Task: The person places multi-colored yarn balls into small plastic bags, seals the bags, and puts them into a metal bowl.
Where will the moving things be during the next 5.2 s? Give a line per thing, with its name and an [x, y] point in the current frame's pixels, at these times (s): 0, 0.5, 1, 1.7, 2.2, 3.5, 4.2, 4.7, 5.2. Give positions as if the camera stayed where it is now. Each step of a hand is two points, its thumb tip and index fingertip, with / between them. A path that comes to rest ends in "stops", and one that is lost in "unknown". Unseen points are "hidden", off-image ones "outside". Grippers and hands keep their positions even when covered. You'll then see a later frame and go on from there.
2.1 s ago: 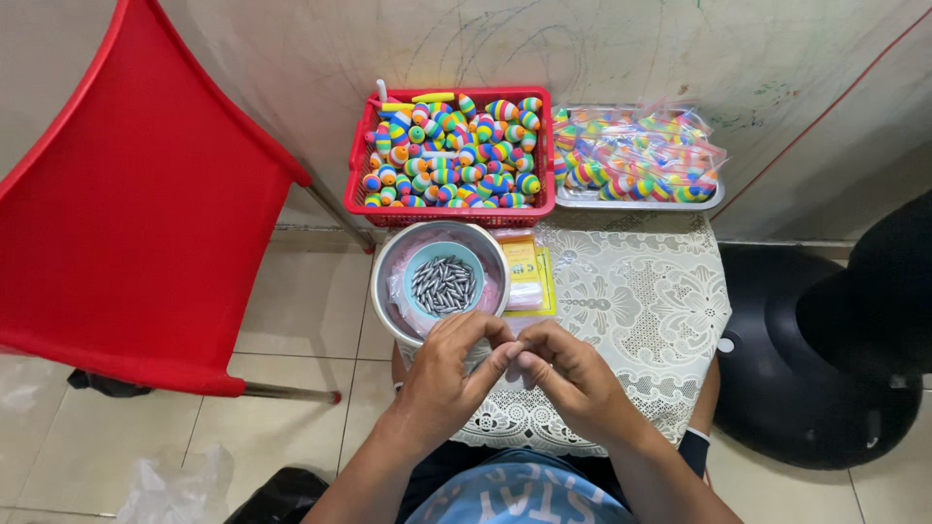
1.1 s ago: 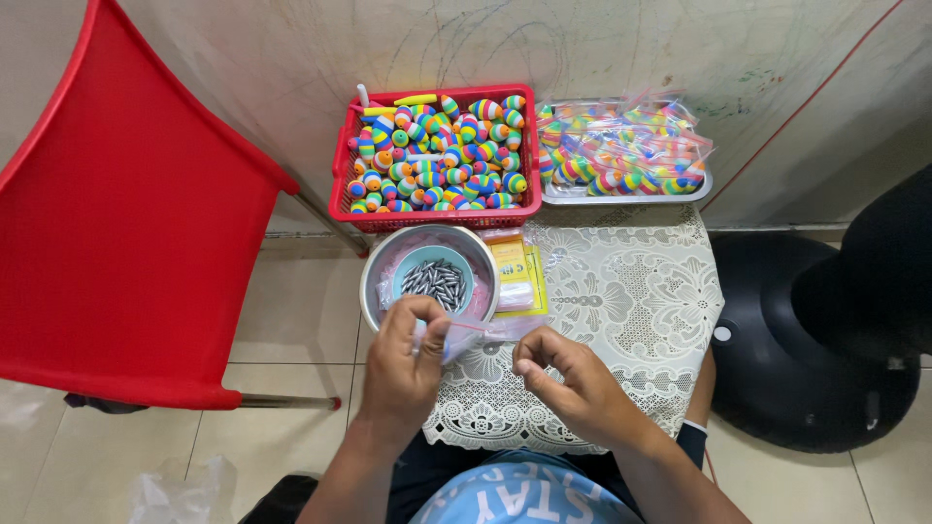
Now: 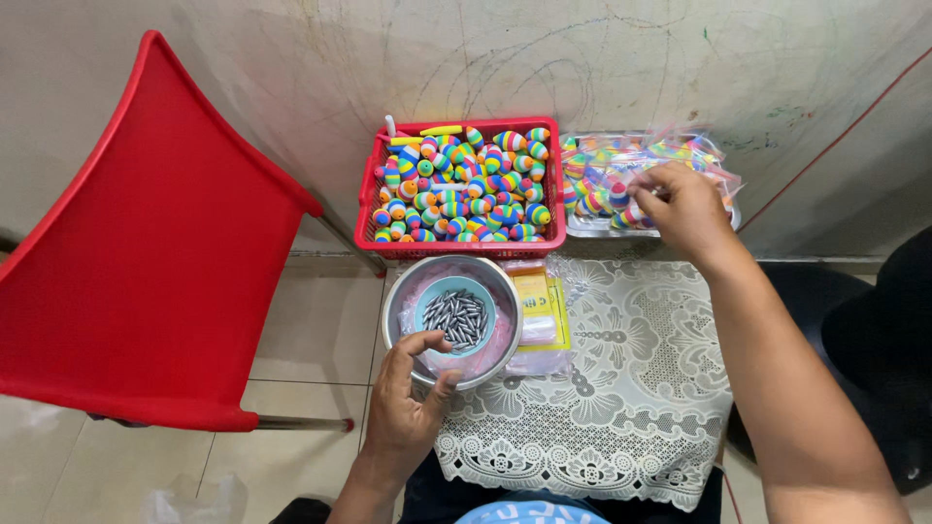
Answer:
small plastic bag with a striped ball: [619, 189] [576, 200] [597, 166] [580, 197] [667, 196] [686, 205] [712, 200] [690, 200] [683, 212]
left hand: [454, 374]/[441, 338] [456, 373]/[446, 335] [455, 377]/[446, 338] [454, 378]/[446, 340] [461, 379]/[454, 344] [467, 386]/[462, 348] [468, 387]/[462, 351] [467, 392]/[463, 358] [474, 398]/[471, 366]
right hand: [632, 190]/[630, 193] [577, 203]/[586, 204] [614, 163]/[616, 170] [592, 194]/[597, 196] [676, 196]/[670, 192] [703, 204]/[686, 196] [711, 176]/[712, 177] [702, 184]/[700, 188] [675, 213]/[674, 215]

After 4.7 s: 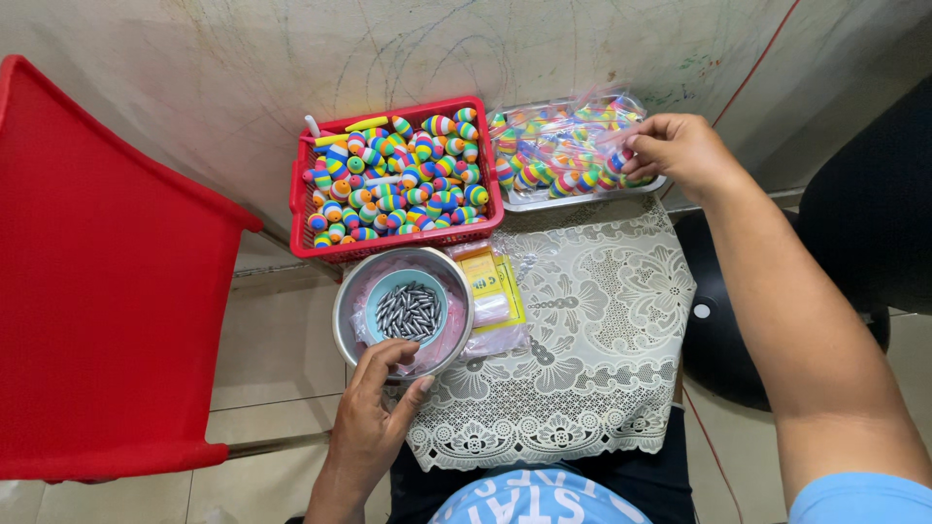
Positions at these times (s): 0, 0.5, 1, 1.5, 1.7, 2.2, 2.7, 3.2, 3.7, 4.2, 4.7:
left hand: [426, 381]/[418, 348] [434, 385]/[428, 355] [439, 387]/[432, 356] [440, 386]/[435, 355] [441, 388]/[436, 355] [437, 389]/[430, 357] [432, 390]/[425, 359] [425, 392]/[416, 358] [426, 395]/[418, 360] [379, 387]/[370, 357] [334, 247]/[328, 241]
right hand: [628, 142]/[626, 146] [609, 173]/[608, 176] [613, 180]/[610, 176] [622, 186]/[610, 189] [622, 188]/[610, 191] [615, 172]/[615, 172] [598, 159]/[603, 160] [525, 207]/[550, 188] [535, 200]/[555, 172] [540, 227]/[550, 225] [513, 404]/[513, 386]

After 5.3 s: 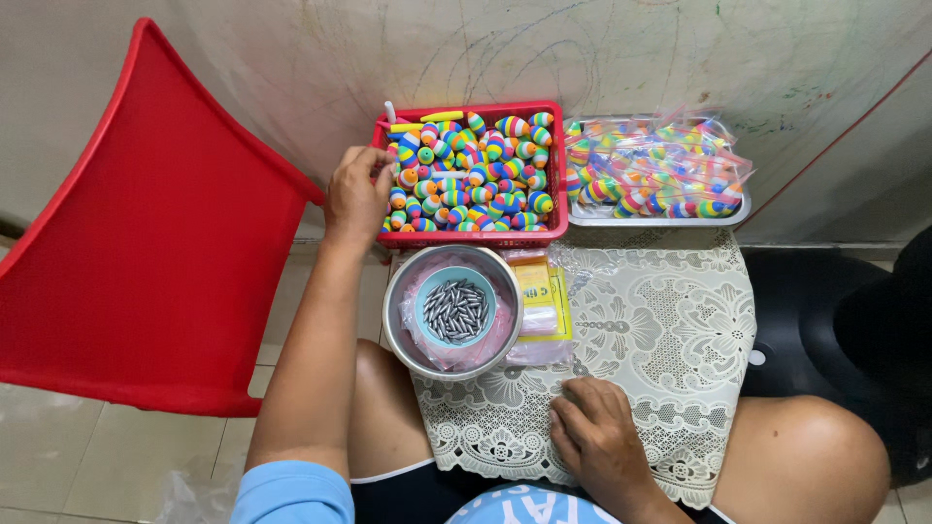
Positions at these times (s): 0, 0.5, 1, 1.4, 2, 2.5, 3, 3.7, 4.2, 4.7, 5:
rainbow striped ball: hidden hidden [397, 149] [382, 220] [420, 296] [435, 327] stops
left hand: [390, 169]/[390, 164] [410, 187]/[411, 167] [394, 162]/[386, 147] [370, 228]/[367, 217] [425, 308]/[416, 292] [393, 308]/[394, 302] [408, 304]/[410, 287] [411, 326]/[405, 290] [417, 353]/[402, 338] [518, 369]/[505, 317] [494, 325]/[495, 328]
right hand: [551, 416]/[554, 402] [551, 416]/[554, 402] [553, 416]/[555, 402] [556, 417]/[555, 405] [556, 415]/[554, 405] [552, 416]/[552, 406] [556, 416]/[555, 405] [555, 413]/[555, 406] [554, 414]/[551, 403] [532, 380]/[531, 350] [572, 393]/[569, 368]

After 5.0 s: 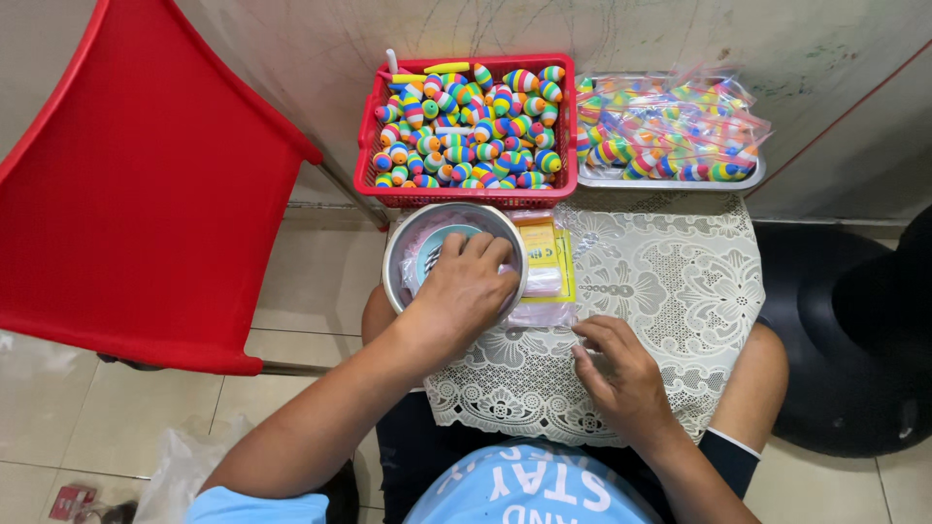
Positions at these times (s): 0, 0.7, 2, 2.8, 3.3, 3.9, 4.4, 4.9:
small clear zip bag: hidden hidden hidden hidden hidden hidden [429, 229] [458, 238]
light blue bowl of metal weights: [444, 258] [444, 258] [456, 266] stops
left hand: [499, 284]/[499, 288] [507, 278]/[500, 281] [397, 244]/[396, 230] [395, 262]/[389, 257] [390, 259]/[395, 244] [418, 241]/[406, 217] [409, 221]/[407, 219] [422, 226]/[419, 219]
right hand: [576, 353]/[573, 329] [589, 362]/[584, 349] [484, 353]/[464, 338] [497, 338]/[483, 314] [488, 348]/[464, 329] [491, 329]/[479, 319] [486, 333]/[476, 318] [494, 329]/[504, 282]

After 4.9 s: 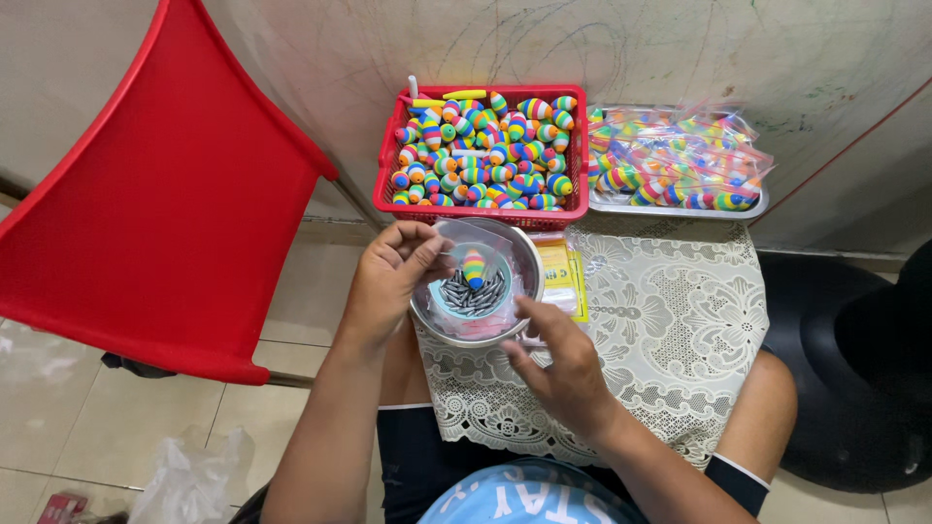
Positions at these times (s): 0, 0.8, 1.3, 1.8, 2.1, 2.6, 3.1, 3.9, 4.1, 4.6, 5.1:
rainbow striped ball: [473, 269] [473, 269] [473, 269] [473, 269] [473, 269] [473, 269] [473, 269] [473, 269] [473, 269] [487, 264] [500, 259]
small clear zip bag: [472, 256] [490, 311] [557, 324] [567, 362] [560, 341] [553, 340] [544, 386] [533, 369] [467, 340] [404, 326] [435, 321]
left hand: [437, 243]/[435, 237] [438, 310]/[428, 303] [508, 354]/[490, 316] [581, 380]/[572, 349] [562, 350]/[556, 316] [528, 342]/[525, 351] [556, 395]/[551, 359] [552, 383]/[534, 351] [489, 352]/[469, 318] [417, 330]/[408, 303] [468, 326]/[436, 286]
right hand: [504, 346]/[516, 300] [550, 309]/[545, 299] [592, 318]/[591, 325] [586, 350]/[585, 379] [560, 398]/[628, 351] [576, 362]/[585, 351] [535, 406]/[535, 412] [540, 386]/[534, 380] [561, 341]/[551, 322] [453, 273]/[471, 253] [512, 263]/[514, 235]

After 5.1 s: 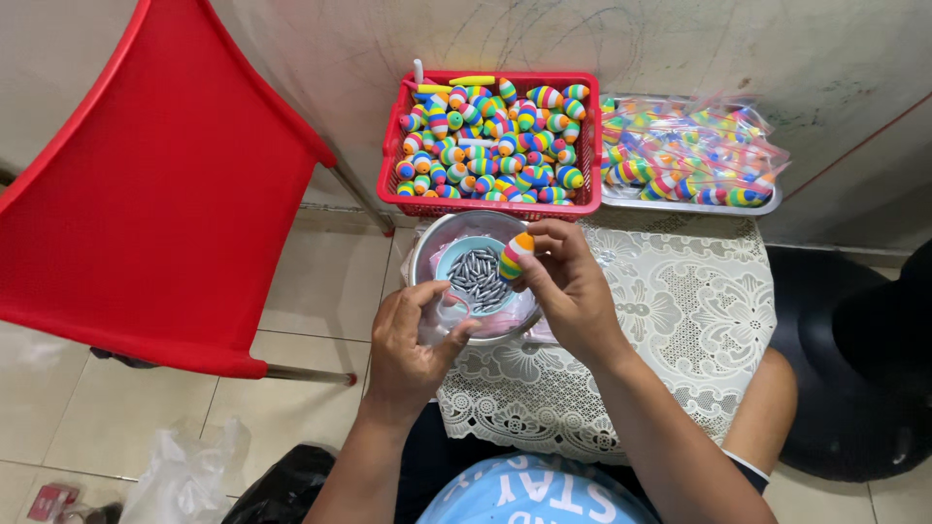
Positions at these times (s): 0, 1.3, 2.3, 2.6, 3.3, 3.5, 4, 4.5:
rainbow striped ball: [515, 256] [611, 286] [565, 312] [574, 313] [532, 314] [526, 315] [537, 328] [545, 340]
small clear zip bag: [446, 319] [520, 312] [537, 312] [549, 319] [547, 311] [545, 312] [544, 324] [553, 337]
left hand: [480, 324]/[447, 282] [560, 328]/[530, 280] [576, 330]/[559, 285] [585, 337]/[565, 288] [551, 332]/[541, 300] [549, 327]/[541, 298] [551, 343]/[529, 280] [575, 333]/[575, 329]
right hand: [524, 259]/[527, 229] [628, 289]/[630, 250] [570, 332]/[588, 297] [563, 335]/[604, 306] [574, 328]/[571, 328] [566, 337]/[561, 331] [575, 336]/[568, 332] [573, 333]/[573, 322]

